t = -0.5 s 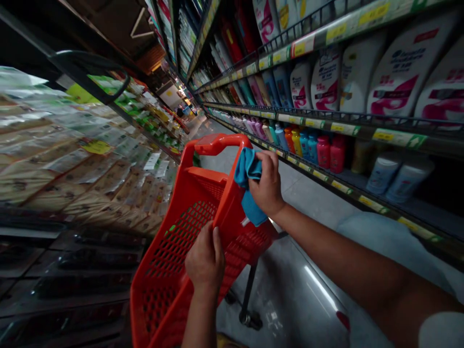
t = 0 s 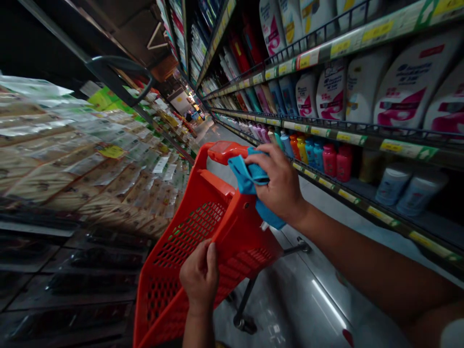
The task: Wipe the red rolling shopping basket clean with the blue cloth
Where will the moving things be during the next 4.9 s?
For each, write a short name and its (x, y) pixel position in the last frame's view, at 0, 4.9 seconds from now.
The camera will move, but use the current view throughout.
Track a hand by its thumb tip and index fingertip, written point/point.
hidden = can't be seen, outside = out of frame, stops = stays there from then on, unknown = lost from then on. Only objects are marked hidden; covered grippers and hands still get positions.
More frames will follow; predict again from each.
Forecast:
red rolling shopping basket: (207, 237) (221, 281)
blue cloth: (254, 182) (282, 296)
left hand: (210, 246)/(213, 245) (281, 310)/(262, 277)
right hand: (253, 175)/(239, 167) (278, 276)/(263, 268)

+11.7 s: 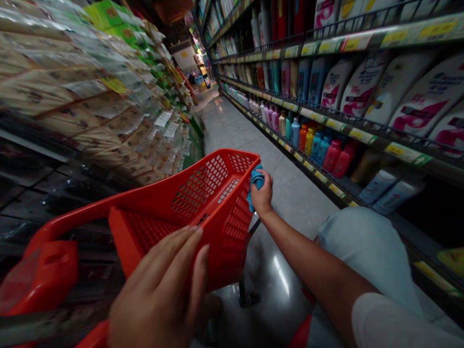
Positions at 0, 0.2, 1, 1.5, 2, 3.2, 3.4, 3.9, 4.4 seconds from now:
red rolling shopping basket: (181, 220) (180, 216) (186, 213) (187, 212) (192, 208) (195, 198) (196, 199) (200, 199) (208, 190)
blue cloth: (255, 184) (256, 197) (237, 224) (247, 241) hidden (278, 180) (287, 176) (293, 186) (298, 198)
left hand: (205, 251)/(198, 230) (203, 223)/(200, 232) (200, 223)/(196, 236) (202, 220)/(195, 232) (204, 215)/(197, 228) (206, 207)/(198, 217) (239, 191)/(233, 199) (240, 203)/(234, 216) (238, 205)/(231, 222)
right hand: (255, 187)/(257, 174) (256, 188)/(256, 180) (239, 237)/(234, 224) (246, 249)/(245, 236) unknown

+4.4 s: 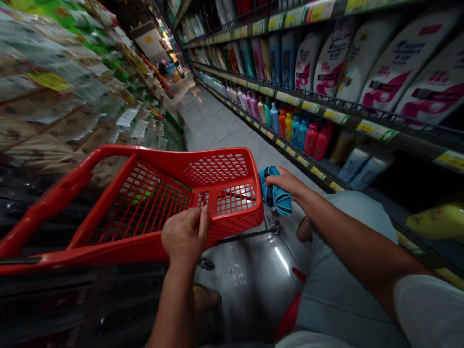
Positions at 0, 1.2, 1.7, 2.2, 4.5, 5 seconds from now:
red rolling shopping basket: (174, 198) (176, 220) (177, 232) (168, 230) hidden hidden
blue cloth: (276, 190) (267, 202) (264, 199) (261, 228) (231, 192) (232, 189)
left hand: (210, 209)/(205, 227) (239, 266)/(236, 284) (216, 316)/(217, 339) (255, 258)/(239, 245) unknown
right hand: (266, 186)/(265, 182) (259, 188)/(260, 185) (253, 198)/(251, 194) (250, 228)/(245, 222) (226, 186)/(225, 180) (221, 178)/(220, 172)

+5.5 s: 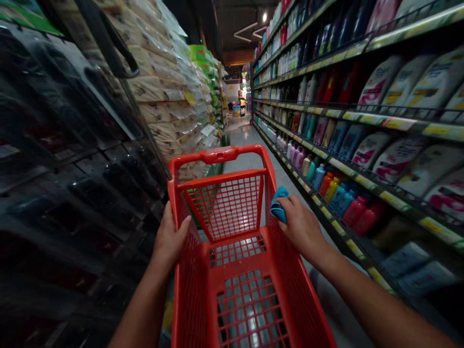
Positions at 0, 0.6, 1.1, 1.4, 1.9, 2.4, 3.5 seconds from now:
blue cloth: (279, 204) (256, 152) (188, 163) (198, 173) (199, 185) (203, 189) (235, 194)
right hand: (279, 211)/(273, 203) (257, 161)/(254, 154) (191, 165)/(185, 160) (205, 178)/(197, 174) (207, 192)/(197, 183) (204, 202)/(193, 189) (243, 207)/(234, 196)

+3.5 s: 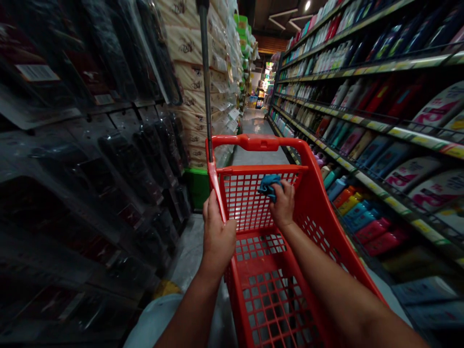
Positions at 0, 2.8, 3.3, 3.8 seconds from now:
red rolling shopping basket: (272, 242) (287, 263) (287, 264) (304, 276)
blue cloth: (270, 186) (265, 302) (282, 344) hidden
left hand: (230, 220)/(216, 189) (236, 223)/(223, 189) (236, 222)/(225, 187) (254, 289)/(234, 253)
right hand: (276, 201)/(268, 188) (266, 314)/(263, 300) outside unknown

